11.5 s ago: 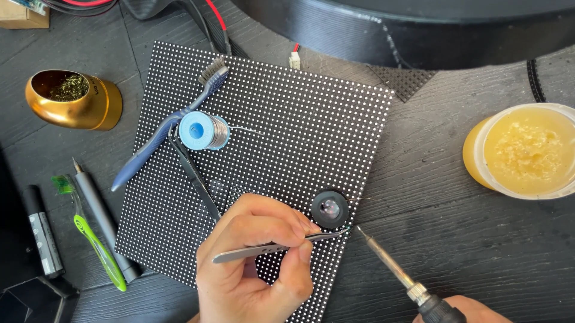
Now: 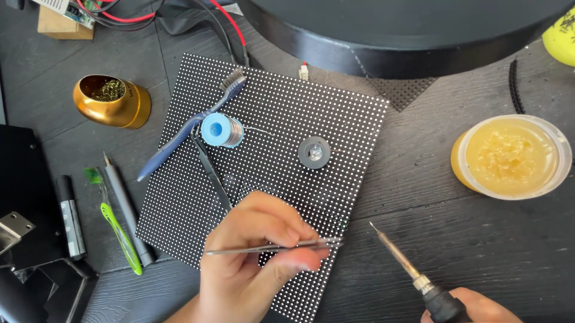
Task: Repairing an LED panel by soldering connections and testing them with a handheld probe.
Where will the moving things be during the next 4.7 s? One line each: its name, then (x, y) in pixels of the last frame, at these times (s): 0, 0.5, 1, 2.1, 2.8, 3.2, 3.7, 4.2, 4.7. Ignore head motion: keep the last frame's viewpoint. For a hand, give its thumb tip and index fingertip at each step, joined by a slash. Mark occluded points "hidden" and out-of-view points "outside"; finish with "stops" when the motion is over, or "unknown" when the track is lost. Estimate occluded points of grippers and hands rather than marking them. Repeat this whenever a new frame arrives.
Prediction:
silver curved tweezers: (273, 248) (288, 241) (290, 239) (286, 240) (286, 242) (286, 245) (287, 248) stops
left hand: (311, 262)/(291, 243) (318, 235)/(308, 237) (320, 236)/(310, 235) (316, 237)/(306, 236) (318, 238)/(306, 239) (319, 239)/(309, 242) stops

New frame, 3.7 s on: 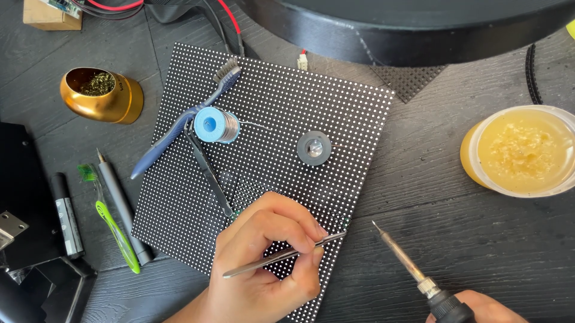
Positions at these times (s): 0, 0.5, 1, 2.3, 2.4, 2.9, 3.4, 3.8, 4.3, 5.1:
right hand: (438, 317)/outside (441, 317)/outside (439, 318)/outside outside outside (433, 322)/outside (435, 320)/outside (434, 322)/outside (434, 322)/outside outside

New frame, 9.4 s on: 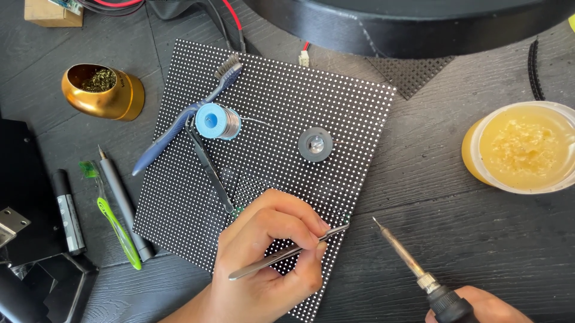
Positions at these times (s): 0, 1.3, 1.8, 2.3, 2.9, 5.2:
silver curved tweezers: (288, 252) (287, 253) (287, 254) (269, 243) (247, 288) hidden
soldering iron with black handle: (429, 284) (431, 285) (431, 286) (425, 272) outside hidden
left hand: (319, 237)/(312, 246) (317, 241)/(308, 246) (317, 243)/(308, 249) (301, 241)/(284, 239) (285, 291)/(268, 286) unknown
right hand: outside outside (428, 322)/outside outside/(432, 308) outside outside

